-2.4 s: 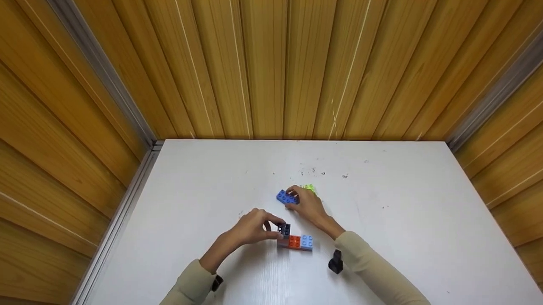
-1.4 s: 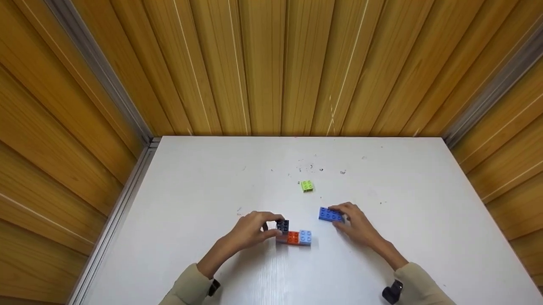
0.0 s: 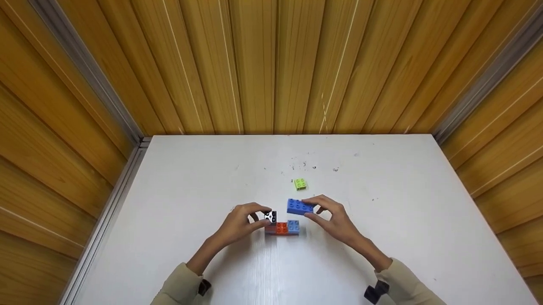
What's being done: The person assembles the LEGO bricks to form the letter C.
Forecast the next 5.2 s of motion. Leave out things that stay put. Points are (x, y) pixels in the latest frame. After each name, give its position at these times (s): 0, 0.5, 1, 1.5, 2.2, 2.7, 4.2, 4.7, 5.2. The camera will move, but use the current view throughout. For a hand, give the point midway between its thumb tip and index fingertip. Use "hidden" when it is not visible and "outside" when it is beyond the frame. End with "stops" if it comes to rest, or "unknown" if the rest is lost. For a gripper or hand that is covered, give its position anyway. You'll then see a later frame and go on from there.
long blue LEGO brick: (300, 207) (288, 214) stops
small lime green LEGO brick: (300, 184) (300, 184) (300, 184) (300, 184) (300, 184) (300, 184) (300, 184) (304, 196) (308, 213)
left hand: (276, 220) (276, 220) (276, 220) (274, 220) (275, 220) (276, 219) (287, 218) stops
right hand: (308, 212) (296, 218) (293, 219) (290, 220) (290, 221) (291, 221) (306, 187) (310, 199) (314, 216)

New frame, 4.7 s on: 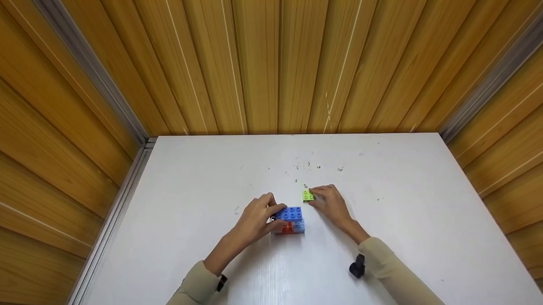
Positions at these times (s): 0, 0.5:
small lime green LEGO brick: (308, 196) (312, 213)
right hand: (314, 199) (319, 216)

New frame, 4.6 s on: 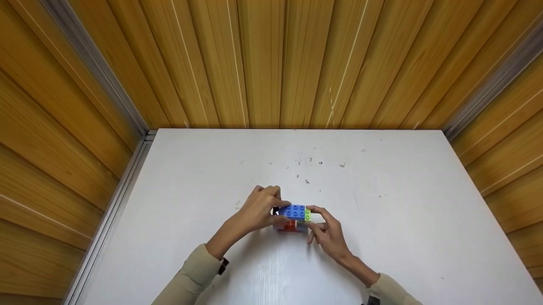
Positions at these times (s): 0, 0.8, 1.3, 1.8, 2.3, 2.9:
long blue LEGO brick: (292, 212) (294, 210) (293, 211) (294, 214) (291, 207) (290, 182)
small lime green LEGO brick: (307, 215) (308, 217) (306, 219) (306, 223) (303, 214) (301, 188)
multicolored LEGO brick assembly: (288, 225) (288, 237) (287, 239) (288, 241) (288, 232) (286, 203)
left hand: (294, 216) (285, 218) (286, 232) (287, 235) (283, 226) (282, 198)
right hand: (310, 218) (312, 219) (312, 223) (315, 234) (312, 227) (311, 199)

